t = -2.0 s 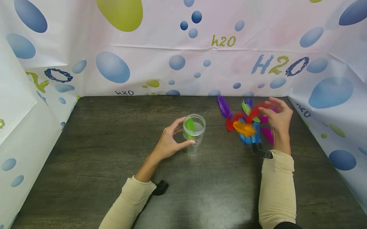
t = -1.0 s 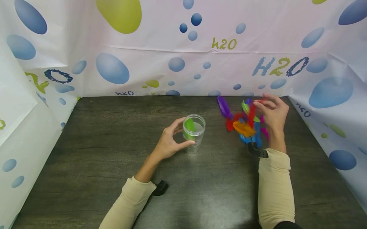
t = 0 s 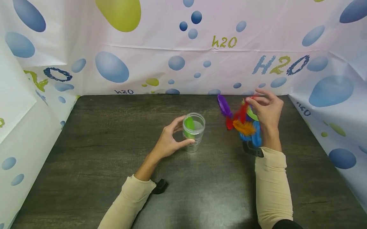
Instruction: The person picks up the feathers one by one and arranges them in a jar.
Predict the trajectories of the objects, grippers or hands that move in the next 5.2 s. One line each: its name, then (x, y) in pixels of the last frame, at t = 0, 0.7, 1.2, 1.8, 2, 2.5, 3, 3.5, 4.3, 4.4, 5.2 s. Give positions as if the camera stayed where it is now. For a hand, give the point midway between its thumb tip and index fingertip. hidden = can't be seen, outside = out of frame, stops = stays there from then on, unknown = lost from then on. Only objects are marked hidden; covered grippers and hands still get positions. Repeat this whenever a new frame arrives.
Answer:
red feather: (243, 111) (240, 112) (237, 112) (232, 111) (229, 111) (220, 109) (212, 107) (205, 104) (196, 106) (195, 107) (194, 120)
right hand: (251, 92) (245, 93) (243, 91) (237, 89) (235, 88) (225, 86) (214, 85) (209, 81) (199, 84) (198, 87) (192, 105)

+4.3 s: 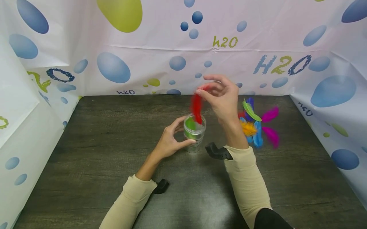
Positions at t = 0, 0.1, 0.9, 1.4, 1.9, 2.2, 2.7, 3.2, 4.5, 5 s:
red feather: (197, 106) (196, 107) (195, 120) (194, 120) (194, 120) (194, 120) (192, 120) (191, 120) (191, 124) (191, 124)
right hand: (200, 84) (198, 86) (193, 105) (191, 105) (193, 104) (194, 105) (194, 104) (191, 106) (214, 101) (227, 101)

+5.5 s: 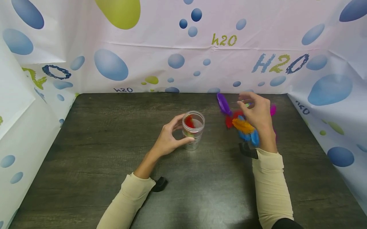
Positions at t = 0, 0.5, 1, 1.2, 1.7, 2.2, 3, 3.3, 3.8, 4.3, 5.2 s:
magenta feather: (273, 111) (273, 111) (273, 111) (273, 111) (273, 111) (273, 111) (273, 111) (273, 111) (263, 114) (264, 115) (265, 118)
right hand: (239, 99) (254, 98) (260, 103) (259, 103) (262, 105) (265, 108) (273, 109) (270, 108) (267, 111) (272, 112) (270, 109)

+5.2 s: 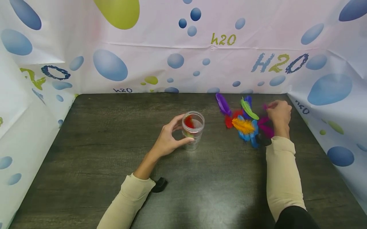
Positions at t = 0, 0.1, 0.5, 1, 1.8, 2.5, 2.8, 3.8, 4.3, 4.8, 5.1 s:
magenta feather: (265, 116) (265, 115) (264, 113) (264, 112) (260, 108) (256, 107) (252, 107) (239, 105) (236, 103) (233, 105) (231, 104)
right hand: (269, 107) (268, 106) (269, 102) (269, 100) (268, 93) (266, 90) (262, 90) (251, 86) (248, 84) (244, 84) (241, 83)

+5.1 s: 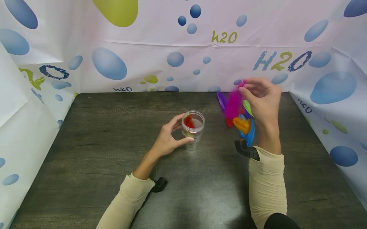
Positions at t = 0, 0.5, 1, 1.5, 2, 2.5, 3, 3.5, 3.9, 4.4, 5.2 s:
magenta feather: (233, 103) (232, 107) (225, 109) (216, 113) (206, 110) (199, 102) (194, 109) (196, 115) (195, 117) (193, 134) (193, 134)
right hand: (243, 81) (235, 82) (226, 85) (218, 87) (210, 84) (207, 80) (199, 88) (202, 98) (199, 101) (198, 104) (202, 104)

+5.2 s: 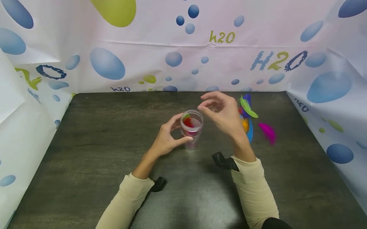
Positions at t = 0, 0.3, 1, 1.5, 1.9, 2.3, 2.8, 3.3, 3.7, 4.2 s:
right hand: (200, 104) (201, 104) (208, 100) (218, 99) (231, 98) (250, 100) (267, 104) (273, 115) (277, 125) (279, 132)

